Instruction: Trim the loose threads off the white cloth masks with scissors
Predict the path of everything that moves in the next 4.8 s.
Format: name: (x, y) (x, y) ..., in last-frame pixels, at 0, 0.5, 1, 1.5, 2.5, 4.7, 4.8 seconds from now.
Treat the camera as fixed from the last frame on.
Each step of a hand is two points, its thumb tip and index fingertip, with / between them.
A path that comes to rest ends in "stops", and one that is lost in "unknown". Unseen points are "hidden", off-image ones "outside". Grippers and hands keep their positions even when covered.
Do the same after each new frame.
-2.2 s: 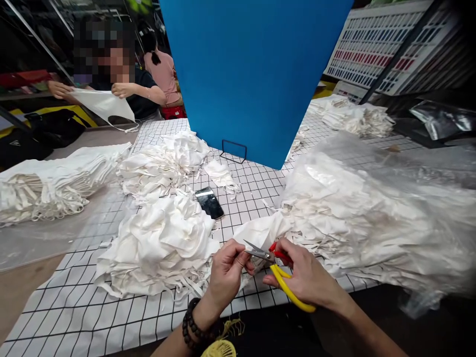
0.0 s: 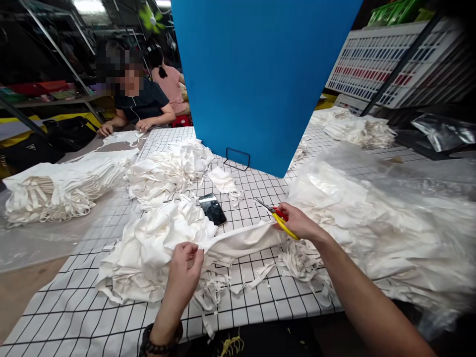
scissors with red and yellow handles: (278, 216) (259, 291) (260, 252) (269, 254) (274, 277) (275, 294) (284, 256)
white cloth mask: (239, 239) (241, 243) (233, 247) (234, 241) (238, 242) (199, 248) (199, 248)
left hand: (203, 251)/(202, 252) (262, 252)/(268, 264) (253, 262)/(260, 272) (243, 254)/(251, 259) (250, 261)/(256, 270) (276, 263)/(277, 274) (276, 268)/(276, 272)
right hand: (273, 226)/(278, 218) (273, 289)/(266, 291) (252, 256)/(258, 244) (256, 257)/(266, 249) (265, 281)/(282, 272) (271, 293)/(273, 284) (282, 261)/(282, 255)

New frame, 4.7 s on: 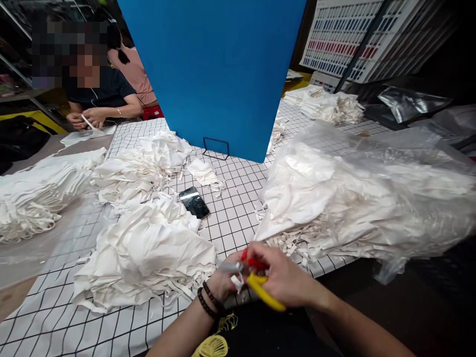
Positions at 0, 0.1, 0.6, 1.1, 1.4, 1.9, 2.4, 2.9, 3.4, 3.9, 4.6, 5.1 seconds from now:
scissors with red and yellow handles: (252, 275) (262, 238) (253, 206) (278, 242) (267, 253) (264, 255) (262, 257) (263, 259) (265, 211) (296, 186) (262, 263) (259, 264)
white cloth mask: (292, 211) (291, 211) (246, 221) (258, 223) (258, 219) (256, 218) (254, 222) (256, 223) (253, 231) (237, 206) (217, 238) (220, 236)
left hand: (257, 245)/(258, 255) (258, 250)/(257, 253) (219, 236)/(224, 238) (230, 235)/(237, 239) (236, 242)/(242, 250) (237, 244)/(242, 254) (236, 245)/(241, 256) (238, 248)/(243, 259) (230, 248)/(236, 260) (182, 242)/(189, 247) (246, 274)/(249, 289) (254, 257)/(258, 277)
right hand: (249, 275)/(250, 266) (260, 243)/(260, 237) (249, 213)/(254, 201) (261, 249)/(271, 239) (260, 263)/(266, 247) (257, 263)/(266, 251) (257, 259)/(267, 253) (255, 266)/(269, 258) (260, 217)/(263, 210) (275, 196)/(286, 183) (266, 267)/(262, 259) (263, 267)/(258, 257)

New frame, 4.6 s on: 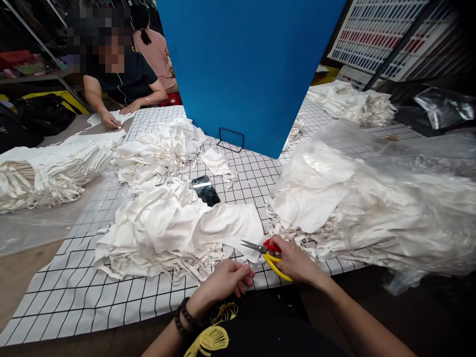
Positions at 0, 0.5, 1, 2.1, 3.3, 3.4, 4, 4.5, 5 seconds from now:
scissors with red and yellow handles: (269, 255) (265, 256) (288, 264) (257, 234) (269, 249) (269, 250) (268, 252) (272, 255) (271, 255)
white cloth mask: (227, 226) (229, 225) (228, 225) (217, 223) stops
left hand: (253, 263)/(254, 277) (261, 248)/(263, 268) (254, 240)/(258, 248) (236, 234)/(245, 239) (244, 239)/(250, 249) (244, 240)/(249, 251) (245, 243)/(250, 252) (248, 243)/(252, 253) (249, 244)/(253, 254)
right hand: (273, 260)/(270, 252) (269, 259)/(265, 249) (276, 262)/(279, 253) (247, 239)/(255, 229) (263, 255)/(269, 246) (263, 255)/(273, 247) (262, 259)/(272, 250) (262, 271)/(270, 252) (262, 268)/(274, 253)

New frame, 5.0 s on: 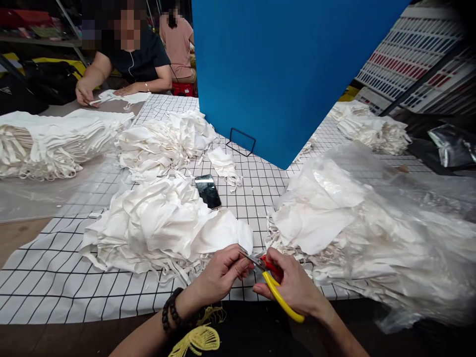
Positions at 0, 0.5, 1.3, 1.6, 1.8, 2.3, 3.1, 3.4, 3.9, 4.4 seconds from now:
scissors with red and yellow handles: (269, 275) (283, 262) (276, 250) (257, 293) (252, 302) (291, 234) (264, 237) (274, 251) (288, 247) (311, 274)
white cloth mask: (222, 232) (222, 232) (184, 214) (184, 214) (184, 214) (184, 214) hidden hidden hidden hidden
white cloth mask: hidden hidden (303, 221) (304, 226) (302, 226) (278, 216) (281, 219) (276, 226) (279, 223) (281, 224)
left hand: (250, 260)/(253, 271) (241, 251)/(246, 260) (238, 235)/(237, 240) (278, 241)/(282, 255) (282, 240)/(286, 243) (235, 244)/(240, 243) (236, 273)/(244, 280) (253, 237)/(267, 255) (271, 248)/(274, 256) (275, 246)/(279, 254)
right hand: (258, 287)/(274, 273) (269, 272)/(275, 265) (276, 256)/(278, 255) (259, 297)/(260, 293) (253, 315)/(256, 306) (280, 235)/(292, 231) (263, 242)/(265, 235) (276, 251)/(275, 242) (280, 250)/(288, 241) (293, 274)/(308, 263)

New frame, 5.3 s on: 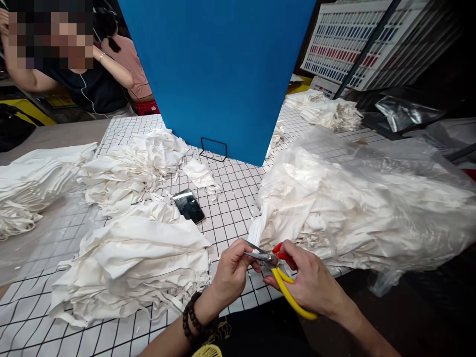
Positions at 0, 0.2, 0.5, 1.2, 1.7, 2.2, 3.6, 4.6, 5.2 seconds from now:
scissors with red and yellow handles: (280, 271) (280, 270) (279, 268) (295, 232) (254, 202) (273, 276) (253, 270) (246, 273) (245, 274)
white cloth mask: (258, 226) (258, 226) (258, 227) (258, 228) (204, 246) (215, 249) (209, 244) stops
left hand: (253, 251)/(257, 263) (254, 252)/(258, 265) (255, 253)/(258, 265) (243, 259)/(247, 273) (151, 269)/(160, 274) (233, 265)/(252, 285) (215, 261)/(222, 272) (219, 264)/(224, 278) (217, 263)/(223, 276)
right hand: (269, 279)/(279, 262) (274, 274)/(283, 265) (273, 275)/(283, 265) (283, 230)/(291, 222) (249, 207)/(252, 200) (264, 280)/(263, 266) (241, 286)/(255, 263) (237, 287)/(248, 267) (238, 282)/(251, 271)

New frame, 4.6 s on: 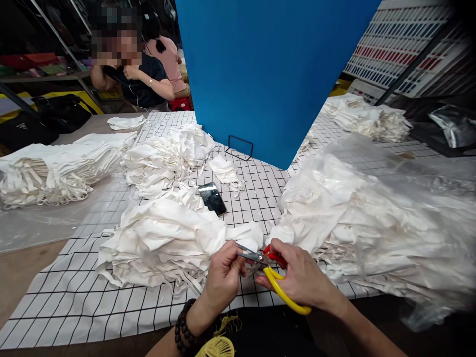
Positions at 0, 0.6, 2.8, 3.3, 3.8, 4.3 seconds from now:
scissors with red and yellow handles: (271, 269) (268, 270) (180, 136) (342, 213) (400, 283) (345, 247)
pile of white cloth masks: (160, 241) (160, 241) (149, 149) (159, 155) stops
white cloth mask: hidden hidden hidden hidden (315, 223) (302, 228)
left hand: (246, 254)/(250, 268) (244, 253)/(249, 266) (142, 150)/(133, 146) (247, 232)/(247, 223) (304, 250)/(290, 235) (269, 216)/(261, 222)
right hand: (261, 280)/(273, 263) (261, 275)/(275, 268) (167, 143)/(180, 142) (325, 210)/(325, 208) (378, 279)/(380, 280) (331, 248)/(333, 244)

